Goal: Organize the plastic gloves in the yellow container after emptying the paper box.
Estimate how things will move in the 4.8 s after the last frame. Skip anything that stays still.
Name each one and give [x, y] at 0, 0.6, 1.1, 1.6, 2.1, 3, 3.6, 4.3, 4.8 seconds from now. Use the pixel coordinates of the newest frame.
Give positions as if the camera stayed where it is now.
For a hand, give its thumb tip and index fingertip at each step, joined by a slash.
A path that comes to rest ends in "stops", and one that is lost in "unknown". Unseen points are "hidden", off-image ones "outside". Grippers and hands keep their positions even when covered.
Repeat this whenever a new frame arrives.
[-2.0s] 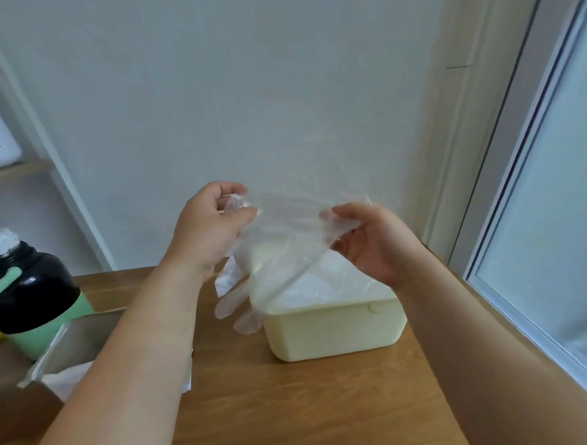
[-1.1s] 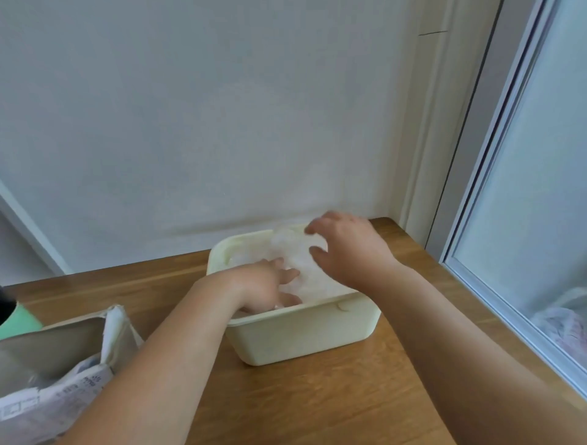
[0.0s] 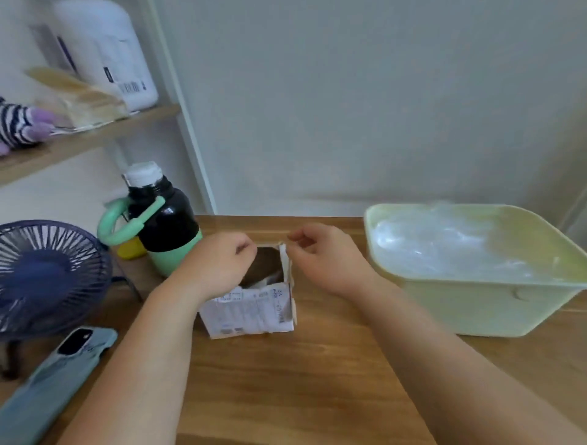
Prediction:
clear plastic glove: hidden [250, 256] [336, 231] [401, 245] [413, 203] [472, 238] [449, 249] [475, 243] hidden
left hand: [257, 244]/[260, 256] [258, 226]/[265, 208] [325, 195]/[354, 165] [383, 188]/[416, 144] [359, 170]/[368, 155] [456, 266]/[452, 236] [439, 279]/[441, 257] [294, 211]/[306, 212] [259, 278]/[271, 282]
right hand: [286, 244]/[281, 235] [273, 256]/[277, 217] [351, 188]/[332, 181] [394, 214]/[397, 212] [419, 202]/[424, 180] [493, 216]/[523, 186] [463, 279]/[452, 248] [341, 209]/[333, 203] [275, 265]/[276, 257]

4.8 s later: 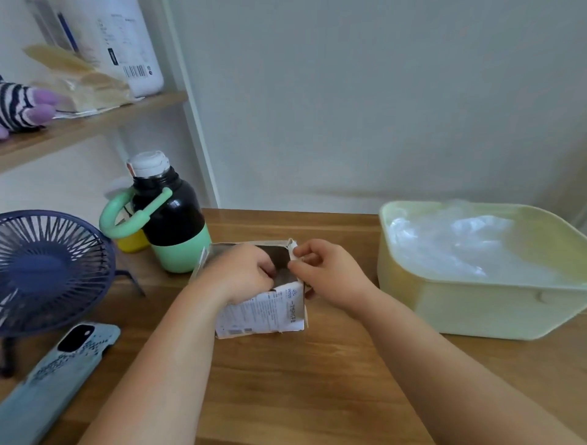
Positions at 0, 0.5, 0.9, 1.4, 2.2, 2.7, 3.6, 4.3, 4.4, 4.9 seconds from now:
clear plastic glove: hidden [292, 212] [368, 213] [427, 237] [470, 239] [447, 252] [473, 233] stops
left hand: [271, 276]/[283, 279] [286, 175]/[294, 148] [347, 154]/[364, 127] [434, 195]/[427, 182] [483, 264]/[455, 226] [437, 273]/[446, 256] [316, 207]/[324, 209] [287, 293]/[265, 308] [278, 281]/[279, 289] [284, 192]/[285, 163]
right hand: [288, 262]/[289, 254] [315, 218]/[296, 190] [405, 191]/[424, 196] [470, 219]/[468, 187] [535, 228]/[528, 233] [470, 279]/[460, 236] [362, 205]/[353, 193] [286, 266]/[282, 252] [287, 263]/[285, 251] [291, 227]/[296, 181]

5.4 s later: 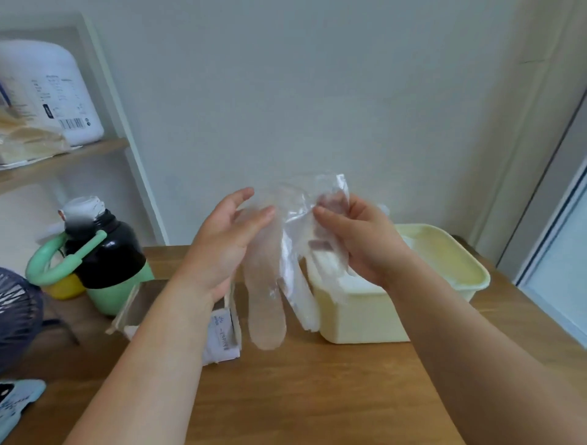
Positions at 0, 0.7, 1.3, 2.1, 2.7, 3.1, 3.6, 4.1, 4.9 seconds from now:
clear plastic glove: [295, 243] [277, 269] [363, 239] [390, 254] [380, 261] [393, 269] hidden hidden hidden
clear plastic glove: hidden hidden [288, 308] [301, 298] [307, 310] [318, 291] [350, 260] [355, 245] [370, 265]
left hand: [282, 206]/[264, 188] [260, 222]/[271, 223] [345, 251]/[341, 255] [375, 246]/[331, 258] [365, 291]/[374, 284] [385, 254]/[374, 238] [368, 205]/[351, 184] [341, 205]/[324, 168] [367, 290]/[373, 264]
right hand: [311, 212]/[313, 206] [297, 249]/[289, 231] [410, 242]/[390, 215] [449, 253]/[435, 247] [402, 290]/[394, 273] [390, 239]/[393, 237] [363, 225]/[372, 223] [375, 210]/[381, 202] [384, 293]/[382, 259]

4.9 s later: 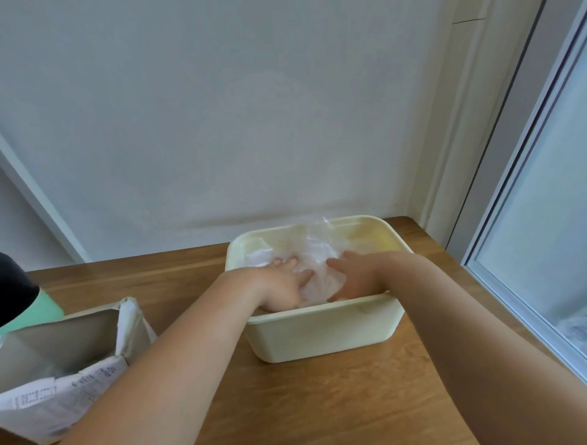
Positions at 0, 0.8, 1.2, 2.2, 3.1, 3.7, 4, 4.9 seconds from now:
clear plastic glove: [312, 266] [325, 243] [325, 243] [325, 243] hidden hidden hidden hidden
clear plastic glove: hidden hidden hidden [16, 338] [120, 302] [189, 297] [268, 268] [311, 269]
clear plastic glove: hidden hidden hidden hidden hidden [113, 391] [155, 366] [219, 372]
left hand: [304, 298]/[314, 265] [144, 258]/[162, 259] [122, 348]/[112, 372] [49, 284]/[37, 265] [124, 266]/[130, 255] [181, 260]/[193, 266] [197, 234]/[188, 240] [303, 300]/[308, 270]
right hand: [322, 301]/[324, 258] [191, 242]/[192, 231] [113, 328]/[116, 313] [82, 320]/[75, 258] [168, 253]/[185, 225] [207, 252]/[199, 222] [310, 213]/[312, 217] [327, 300]/[317, 257]

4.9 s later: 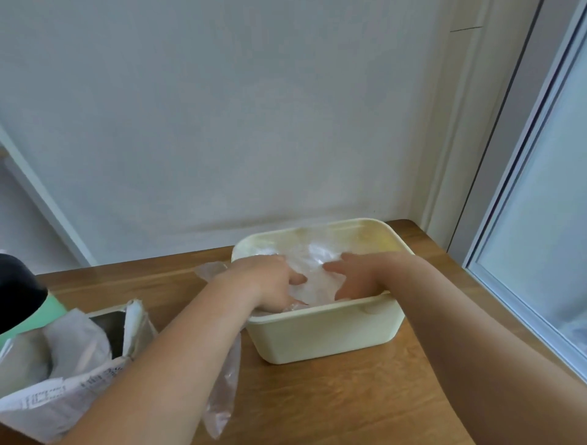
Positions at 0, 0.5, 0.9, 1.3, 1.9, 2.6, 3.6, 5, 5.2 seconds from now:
clear plastic glove: [225, 372] [234, 350] [196, 341] [236, 273] [322, 267] [319, 271] [294, 263] stops
clear plastic glove: [77, 344] [77, 344] [77, 344] [77, 344] [77, 344] [77, 344] [77, 344] [96, 313] [113, 278]
left hand: [306, 302]/[311, 272] [317, 265]/[307, 241] [210, 199]/[227, 205] [224, 191]/[195, 157] [322, 292]/[332, 268] [291, 298]/[303, 279] [83, 304]/[76, 322] [128, 338]/[110, 306] [121, 336]/[127, 328]
right hand: [330, 301]/[319, 259] [326, 262]/[326, 242] [223, 240]/[216, 229] [293, 213]/[290, 216] [337, 249]/[319, 224] [327, 300]/[330, 264] [115, 307]/[121, 293] [129, 263]/[121, 283] [170, 232]/[154, 244]

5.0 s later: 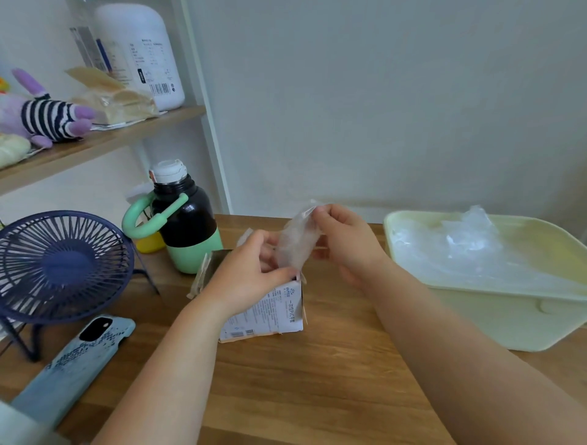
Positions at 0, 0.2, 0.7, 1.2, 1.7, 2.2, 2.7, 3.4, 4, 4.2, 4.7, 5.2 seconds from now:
clear plastic glove: [297, 240] [316, 215] [371, 261] [460, 251] [450, 252] [483, 231] [480, 248] stops
clear plastic glove: [245, 238] [245, 238] [245, 238] [245, 238] [245, 238] [245, 238] [245, 238] [245, 238] [257, 251] [272, 267] [273, 267] [289, 222]
left hand: [303, 269]/[289, 241] [293, 267]/[294, 262] [360, 205]/[360, 189] [414, 172]/[425, 175] [428, 173]/[454, 180] [452, 153]/[438, 122] [447, 283]/[458, 256] [436, 214]/[440, 216] [272, 257]/[244, 279] [289, 278]/[277, 291] [278, 253]/[280, 239] [299, 268]/[293, 255]
right hand: [309, 209]/[305, 224] [346, 190]/[337, 197] [385, 212]/[370, 209] [470, 184]/[479, 185] [465, 215]/[476, 163] [524, 211]/[535, 212] [468, 267]/[466, 234] [496, 223]/[482, 220] [290, 255]/[290, 238] [291, 266]/[287, 249] [274, 262]/[267, 242] [314, 210]/[307, 218]

